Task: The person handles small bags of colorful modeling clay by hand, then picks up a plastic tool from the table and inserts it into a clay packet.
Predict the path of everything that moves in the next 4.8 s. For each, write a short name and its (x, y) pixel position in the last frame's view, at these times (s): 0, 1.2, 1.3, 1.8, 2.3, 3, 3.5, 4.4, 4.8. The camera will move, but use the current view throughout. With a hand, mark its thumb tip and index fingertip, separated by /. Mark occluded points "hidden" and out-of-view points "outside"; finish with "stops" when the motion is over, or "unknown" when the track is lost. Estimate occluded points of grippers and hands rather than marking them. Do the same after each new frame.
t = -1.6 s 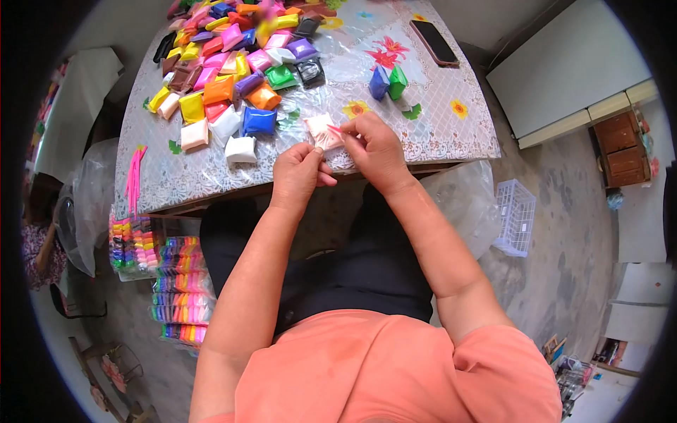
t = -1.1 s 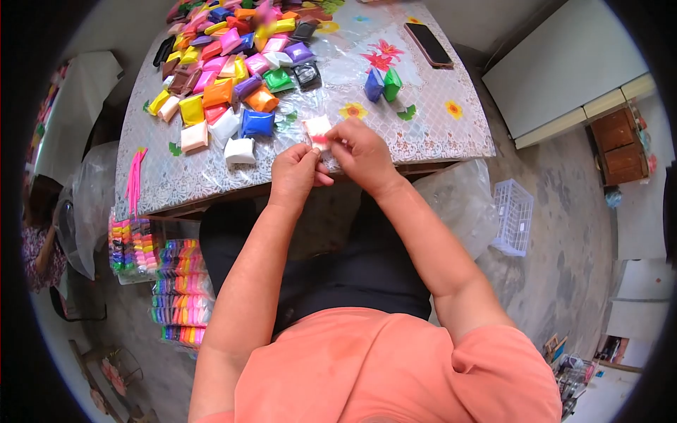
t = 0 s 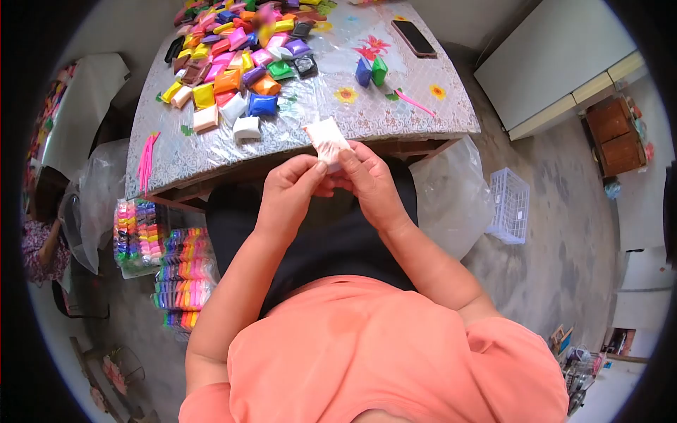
pale peach clay packet: (328, 141) (300, 226) (299, 227) (298, 229) (300, 234) (309, 237) stops
left hand: (323, 163)/(332, 166) (304, 242)/(291, 209) (305, 245)/(290, 209) (304, 250)/(293, 210) (297, 240)/(292, 219) (310, 238)/(306, 218) stops
right hand: (346, 150)/(331, 143) (321, 220)/(306, 186) (319, 222)/(304, 188) (316, 225)/(303, 191) (331, 208)/(316, 198) (330, 224)/(324, 228) (329, 222)/(321, 229) (329, 227)/(320, 229) (327, 231)/(325, 235)

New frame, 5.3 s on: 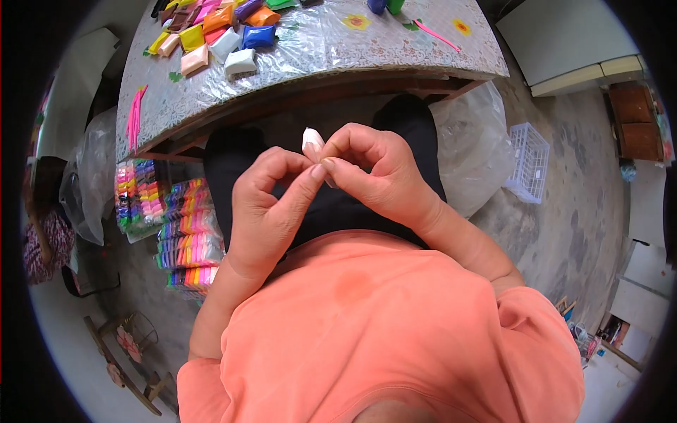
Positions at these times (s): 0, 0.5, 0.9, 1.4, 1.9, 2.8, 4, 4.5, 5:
pale peach clay packet: (314, 148) (320, 143) (319, 142) (332, 131) (337, 141) (334, 146) (332, 149) (337, 147) (329, 156)
left hand: (321, 174)/(313, 177) (309, 167)/(312, 175) (310, 166)/(301, 172) (321, 156)/(310, 171) (332, 140)/(329, 163) (328, 168)/(327, 174) (332, 172)/(332, 177) (331, 170)/(320, 181) (329, 171)/(321, 184)
right hand: (326, 165)/(330, 168) (329, 171)/(334, 167) (325, 164)/(334, 161) (337, 155)/(336, 149) (351, 162)/(356, 158) (339, 168)/(343, 169) (350, 177)/(347, 167) (346, 174)/(348, 166) (343, 167)/(353, 170)

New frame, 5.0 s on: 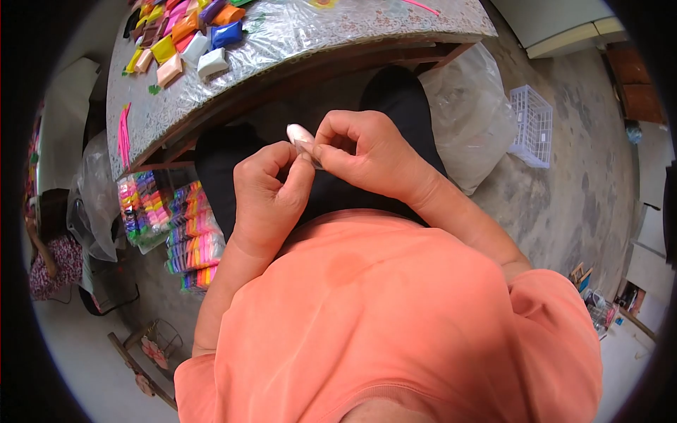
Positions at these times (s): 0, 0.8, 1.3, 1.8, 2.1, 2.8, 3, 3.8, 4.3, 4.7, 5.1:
pale peach clay packet: (301, 141) (302, 151) (292, 142) (297, 147) (302, 147) (295, 150) (298, 150) (303, 148) (290, 144) (239, 141) (139, 200)
left hand: (303, 156)/(298, 170) (300, 154)/(295, 171) (287, 179)/(257, 113) (304, 171)/(294, 119) (303, 168)/(295, 122) (302, 167)/(289, 113) (306, 169)/(296, 117) (306, 174)/(298, 122) (293, 170)/(283, 123) (241, 165)/(224, 122) (149, 207)/(131, 189)
right hand: (317, 150)/(328, 151) (315, 144)/(327, 141) (323, 132)/(328, 133) (323, 138)/(319, 137) (323, 135)/(321, 134) (315, 150)/(316, 144) (314, 152)/(313, 152) (315, 144)/(312, 150) (304, 141)/(301, 145) (258, 127)/(257, 131) (133, 143)/(134, 143)

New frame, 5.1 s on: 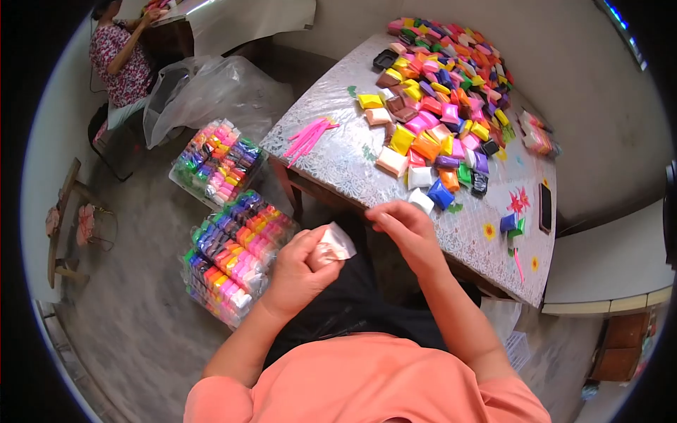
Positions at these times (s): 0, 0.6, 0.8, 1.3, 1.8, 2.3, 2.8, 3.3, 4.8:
pale peach clay packet: (332, 246) (293, 250) (295, 247) (300, 243) (299, 243) (296, 252) (329, 255) (437, 323) (425, 326)
pink plastic clay tool: hidden (319, 125) (319, 125) (319, 125) (320, 127) (333, 129) (379, 218) (473, 292) (472, 347)
left hand: (337, 263)/(333, 230) (300, 263)/(294, 237) (300, 260)/(296, 235) (307, 256)/(301, 231) (307, 256)/(302, 232) (304, 265)/(297, 239) (338, 273)/(338, 237) (435, 339)/(450, 311) (418, 336)/(433, 313)
right hand: (379, 218)/(372, 212) (309, 172)/(301, 150) (315, 172)/(308, 152) (315, 161)/(313, 153) (332, 128)/(332, 124) (349, 129)/(350, 127) (403, 208)/(406, 202) (463, 294)/(471, 277) (475, 345)/(471, 344)

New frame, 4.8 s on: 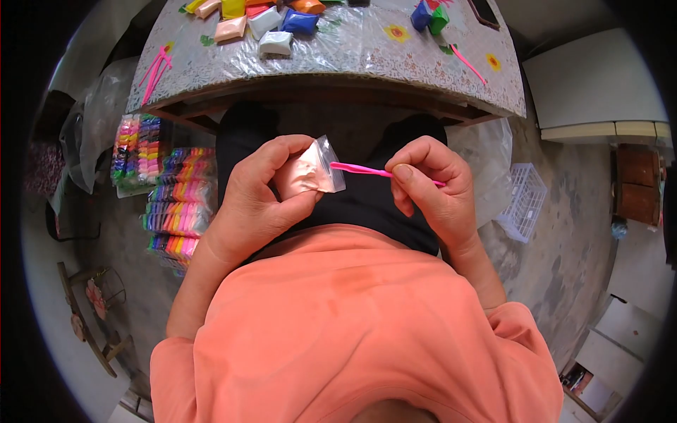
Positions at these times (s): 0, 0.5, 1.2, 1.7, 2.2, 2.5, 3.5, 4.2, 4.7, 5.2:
pale peach clay packet: (309, 170) (311, 170) (309, 169) (310, 169) (312, 169) (315, 171) (317, 177) (315, 176) (316, 178) (317, 183)
pink plastic clay tool: (381, 172) (378, 172) (375, 173) (377, 173) (385, 174) (381, 173) (368, 176) (363, 179) (367, 180) (362, 181)
left hand: (307, 190)/(311, 146) (307, 190)/(312, 144) (304, 188)/(309, 143) (303, 190)/(309, 143) (306, 190)/(313, 142) (310, 191)/(316, 144) (318, 195)/(324, 153) (314, 192)/(321, 152) (313, 195)/(322, 155) (314, 201)/(328, 160)
right hand: (399, 169)/(394, 171) (393, 168)/(389, 170) (383, 177)/(385, 178) (386, 176)/(386, 176) (394, 172)/(392, 176) (390, 167)/(388, 170) (384, 164)/(380, 170) (374, 174)/(373, 177) (383, 167)/(379, 173) (375, 171)/(372, 175)

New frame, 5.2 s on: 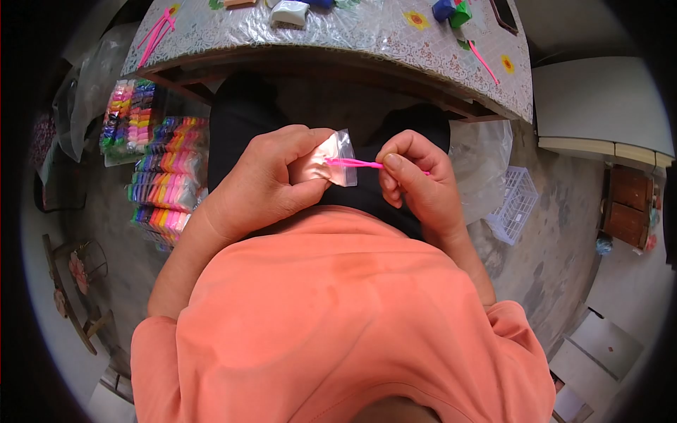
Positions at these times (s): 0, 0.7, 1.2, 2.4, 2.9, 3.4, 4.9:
left hand: (318, 181)/(338, 138) (319, 171)/(334, 128) (322, 181)/(338, 136) (324, 179)/(339, 138) (328, 182)/(345, 147) (322, 181)/(345, 145) (324, 189)/(343, 154)

